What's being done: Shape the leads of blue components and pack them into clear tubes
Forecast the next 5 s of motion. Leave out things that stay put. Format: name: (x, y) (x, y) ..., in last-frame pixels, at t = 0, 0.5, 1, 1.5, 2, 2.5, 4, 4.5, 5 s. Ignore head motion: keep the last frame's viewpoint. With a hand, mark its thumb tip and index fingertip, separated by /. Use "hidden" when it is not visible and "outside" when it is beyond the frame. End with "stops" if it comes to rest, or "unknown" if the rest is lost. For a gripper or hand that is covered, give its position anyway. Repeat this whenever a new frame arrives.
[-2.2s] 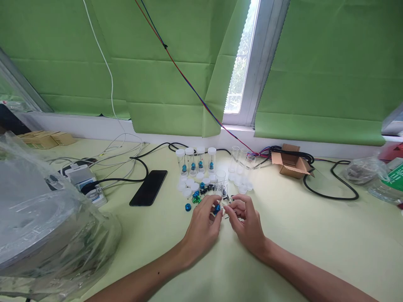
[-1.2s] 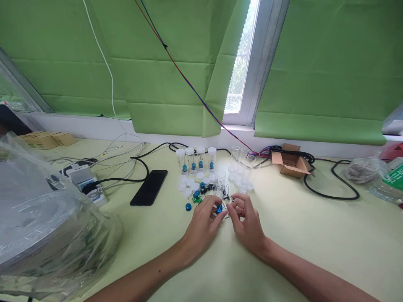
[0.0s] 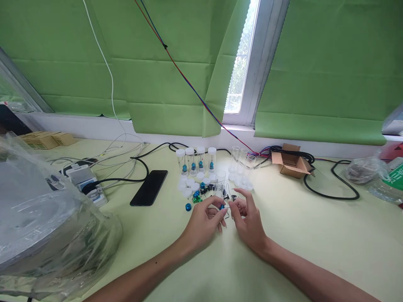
blue component with leads: (222, 207) (222, 209) (222, 209) (223, 212) (222, 210) (219, 207) (218, 200) (220, 200) (215, 201)
left hand: (229, 208)/(227, 207) (230, 210)/(229, 211) (229, 211)/(229, 211) (230, 213)/(227, 215) (229, 211)/(226, 211) (226, 207)/(224, 206) (227, 202)/(226, 199) (226, 202)/(228, 198) (222, 202)/(219, 200)
right hand: (232, 204)/(232, 192) (232, 202)/(232, 193) (231, 202)/(231, 196) (230, 202)/(229, 198) (231, 199)/(231, 193) (238, 194)/(231, 205) (232, 197)/(230, 206) stops

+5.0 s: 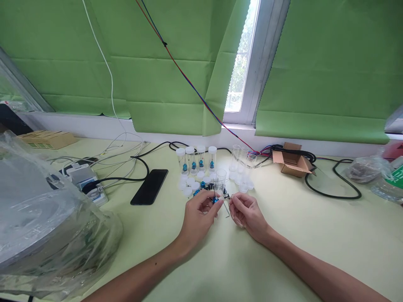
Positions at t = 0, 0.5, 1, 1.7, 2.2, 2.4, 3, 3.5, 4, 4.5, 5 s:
left hand: (222, 201)/(220, 199) (220, 199)/(217, 200) (221, 200)/(219, 197) (222, 202)/(223, 198) (222, 202)/(224, 198) (222, 202)/(224, 198) (221, 203)/(222, 199) (222, 203)/(223, 199) (223, 204)/(225, 199) (226, 207)/(227, 205) (226, 205)/(226, 205)
right hand: (233, 196)/(230, 205) (231, 198)/(230, 207) (231, 197)/(229, 207) (231, 198)/(230, 208) (230, 198)/(231, 209) (231, 198)/(232, 209) (230, 198)/(232, 210) (230, 198)/(232, 210) (231, 198)/(234, 210) (231, 199)/(238, 212) (230, 199)/(237, 212)

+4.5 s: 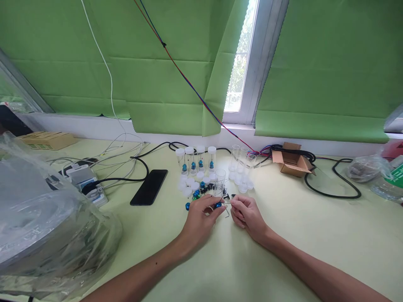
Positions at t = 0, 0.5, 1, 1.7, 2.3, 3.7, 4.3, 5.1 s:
left hand: (225, 207)/(226, 205) (225, 205)/(225, 205) (223, 203)/(223, 204) (220, 199)/(220, 201) (222, 200)/(222, 200) (224, 204)/(225, 204) stops
right hand: (230, 199)/(238, 212) (230, 199)/(236, 212) (230, 197)/(230, 202) (230, 200)/(227, 196) (232, 197)/(228, 200) (233, 195)/(231, 201) (232, 197)/(231, 198) (231, 198)/(231, 206)

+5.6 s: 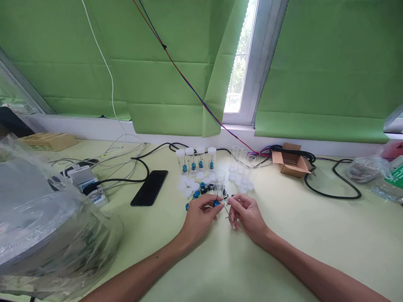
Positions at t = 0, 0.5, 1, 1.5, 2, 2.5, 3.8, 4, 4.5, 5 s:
right hand: (230, 198)/(231, 207) (230, 198)/(230, 206) (230, 199)/(228, 195) (232, 199)/(227, 196) (233, 197)/(229, 200) (234, 196)/(231, 203) (231, 194)/(232, 209) (232, 194)/(230, 204) (231, 197)/(230, 199) (231, 197)/(231, 206)

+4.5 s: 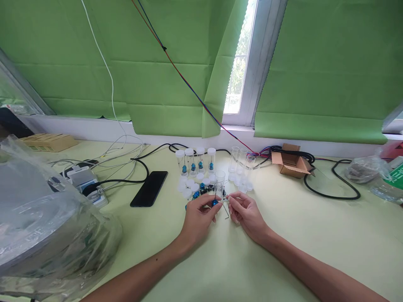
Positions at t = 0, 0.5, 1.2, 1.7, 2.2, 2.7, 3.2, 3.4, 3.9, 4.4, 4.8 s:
right hand: (230, 198)/(229, 200) (230, 197)/(230, 206) (230, 197)/(234, 210) (229, 198)/(235, 210) (229, 198)/(234, 210) (230, 198)/(234, 211) (230, 199)/(228, 201) (231, 198)/(225, 197) (231, 197)/(226, 198) (232, 197)/(228, 202) (232, 196)/(230, 204)

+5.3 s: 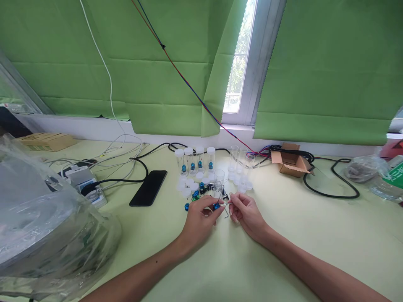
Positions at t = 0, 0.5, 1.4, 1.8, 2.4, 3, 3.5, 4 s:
right hand: (232, 194)/(231, 205) (231, 194)/(233, 207) (231, 197)/(228, 193) (231, 197)/(227, 195) (231, 196)/(229, 200) (230, 195)/(231, 204) (229, 195)/(230, 206) (229, 196)/(232, 208)

